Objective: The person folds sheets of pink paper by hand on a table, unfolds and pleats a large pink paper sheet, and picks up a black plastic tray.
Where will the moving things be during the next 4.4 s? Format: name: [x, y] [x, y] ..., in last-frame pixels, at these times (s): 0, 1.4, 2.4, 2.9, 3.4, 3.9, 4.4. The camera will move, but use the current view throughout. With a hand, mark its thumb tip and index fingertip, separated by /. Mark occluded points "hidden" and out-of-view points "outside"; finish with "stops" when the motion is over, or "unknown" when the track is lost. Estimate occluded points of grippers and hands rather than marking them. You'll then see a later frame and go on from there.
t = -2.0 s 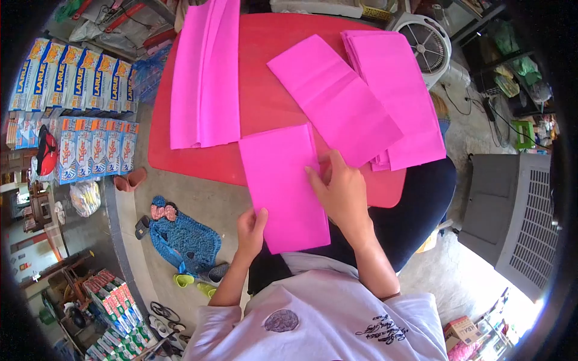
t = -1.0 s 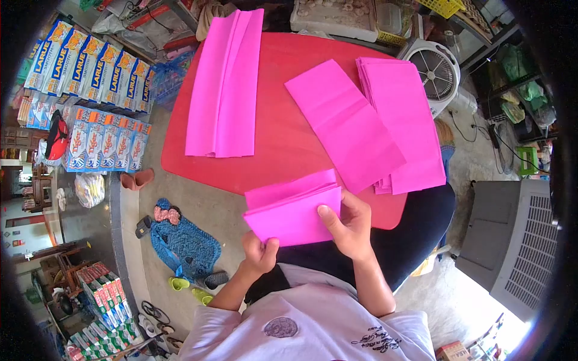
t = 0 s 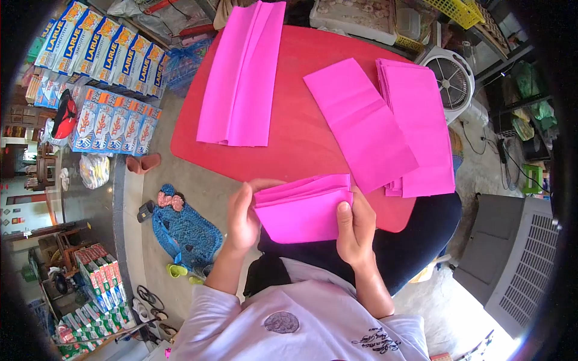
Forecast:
folded pink paper stack: [303, 210] [319, 176] [305, 124] stops
left hand: [249, 184]/[278, 183] [283, 154]/[287, 145] [314, 149]/[298, 118] [322, 154]/[313, 120] [330, 152]/[331, 115] [336, 150]/[331, 115] [336, 149]/[339, 129]
right hand: [340, 201]/[336, 203] [343, 151]/[335, 157] [346, 153]/[347, 134] [343, 157]/[344, 137] [342, 158]/[343, 136] [330, 209]/[333, 183] [350, 201]/[356, 179]

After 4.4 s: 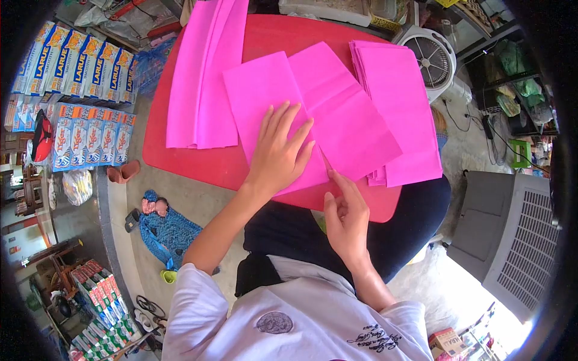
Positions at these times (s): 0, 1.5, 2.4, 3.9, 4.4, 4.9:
folded pink paper stack: [273, 122] [270, 123] [272, 119] [263, 129] [263, 142] [261, 147]
left hand: [311, 142]/[312, 120] [314, 176]/[297, 188] [312, 175]/[303, 181] [247, 200]/[241, 194] [248, 210]/[241, 205] [257, 215]/[260, 209]
right hand: [330, 197]/[335, 173] [322, 206]/[323, 187] [326, 204]/[328, 181] [312, 198]/[314, 189] [313, 213]/[314, 205] [312, 212]/[318, 204]

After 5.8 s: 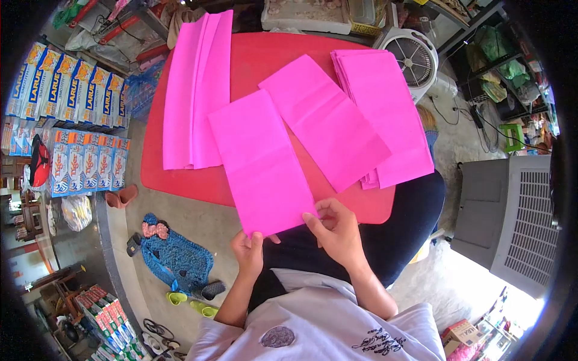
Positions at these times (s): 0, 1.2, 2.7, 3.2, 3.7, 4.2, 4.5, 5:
folded pink paper stack: [261, 164] [263, 164] [292, 183] [293, 182] [310, 195] [311, 202] stops
left hand: [257, 231]/[267, 228] [265, 225]/[266, 223] [334, 176]/[320, 169] [339, 176]/[322, 167] [355, 202]/[350, 190] [359, 222]/[362, 215] [357, 220]/[358, 214] [356, 220]/[363, 212]
right hand: [306, 218]/[314, 210] [316, 214]/[318, 209] [342, 233]/[346, 231] [341, 236]/[340, 236] [365, 228]/[363, 228] stops

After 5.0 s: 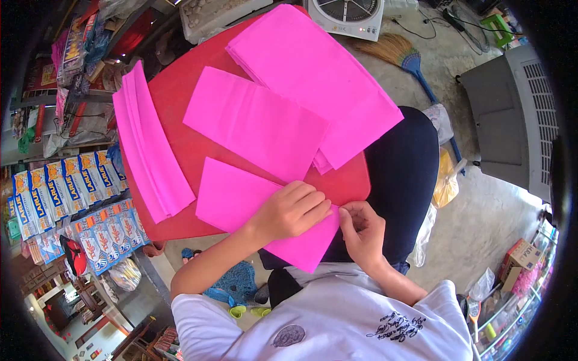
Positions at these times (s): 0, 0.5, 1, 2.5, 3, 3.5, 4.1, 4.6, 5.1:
folded pink paper stack: [267, 215] [265, 213] [255, 209] [231, 205] [219, 178] [229, 172] [233, 178] [224, 180] [228, 178]
left hand: [325, 212]/[326, 203] [310, 208]/[309, 200] [243, 246]/[262, 236] [182, 216]/[188, 195] [163, 172]/[166, 162] [278, 181]/[271, 165] [296, 235]/[283, 227] [168, 181]/[166, 179] [172, 175]/[170, 175]
right hand: [341, 212]/[342, 211] [345, 211]/[347, 205] [334, 213]/[333, 204] [342, 201]/[335, 190] [316, 178]/[311, 166] [311, 175]/[305, 164] stops

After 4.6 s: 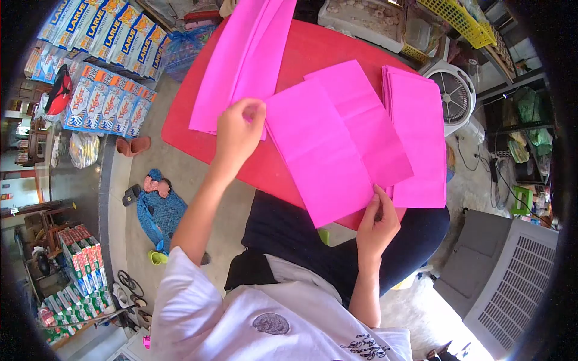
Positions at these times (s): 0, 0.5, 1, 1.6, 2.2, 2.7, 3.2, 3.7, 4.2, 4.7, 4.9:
folded pink paper stack: [318, 152] [320, 152] [318, 153] [317, 153] [318, 152] [318, 151] [321, 158] [319, 162] [317, 176] [313, 188] [317, 190]
left hand: [264, 108]/[259, 104] [265, 105]/[259, 104] [289, 150]/[278, 161] [322, 218]/[329, 230] [324, 219]/[327, 230] [322, 216]/[322, 231] [321, 222]/[314, 240] [314, 227]/[313, 237] [309, 243]/[301, 258] [305, 253]/[296, 268] [298, 226]/[306, 235]
right hand: [377, 200]/[376, 191] [377, 199]/[377, 190] [378, 199]/[378, 188] [376, 198]/[377, 189] [377, 200]/[378, 189] [377, 200]/[376, 191] [376, 209]/[377, 199] [316, 238]/[313, 238] [333, 227]/[322, 219] [335, 250]/[322, 243] [338, 247]/[328, 245]

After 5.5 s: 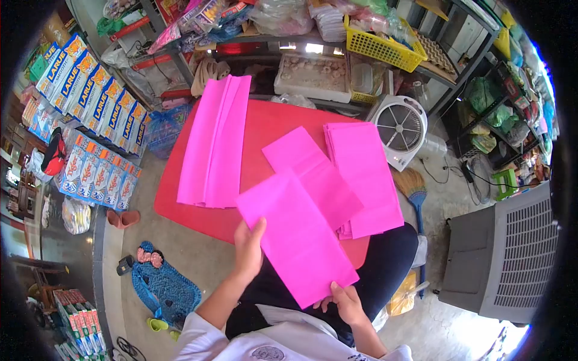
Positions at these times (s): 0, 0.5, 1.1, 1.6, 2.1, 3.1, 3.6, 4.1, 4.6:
folded pink paper stack: [297, 237] [297, 186] [310, 187] [312, 184] [312, 182] [309, 180] [299, 196] [309, 196] [323, 193]
left hand: [262, 219]/[265, 210] [273, 161]/[257, 140] [275, 148]/[270, 143] [278, 138]/[273, 140] [281, 141]/[275, 141] [254, 187]/[265, 187] [272, 178]/[281, 178] [290, 190]/[296, 188] [299, 179]/[305, 175]
right hand: [333, 282]/[320, 288] [334, 248]/[338, 237] [332, 231]/[330, 233] [350, 223]/[346, 225] [345, 224]/[342, 227] [351, 198]/[355, 196] [337, 227]/[338, 224] [337, 203]/[336, 193] [348, 203]/[345, 200]

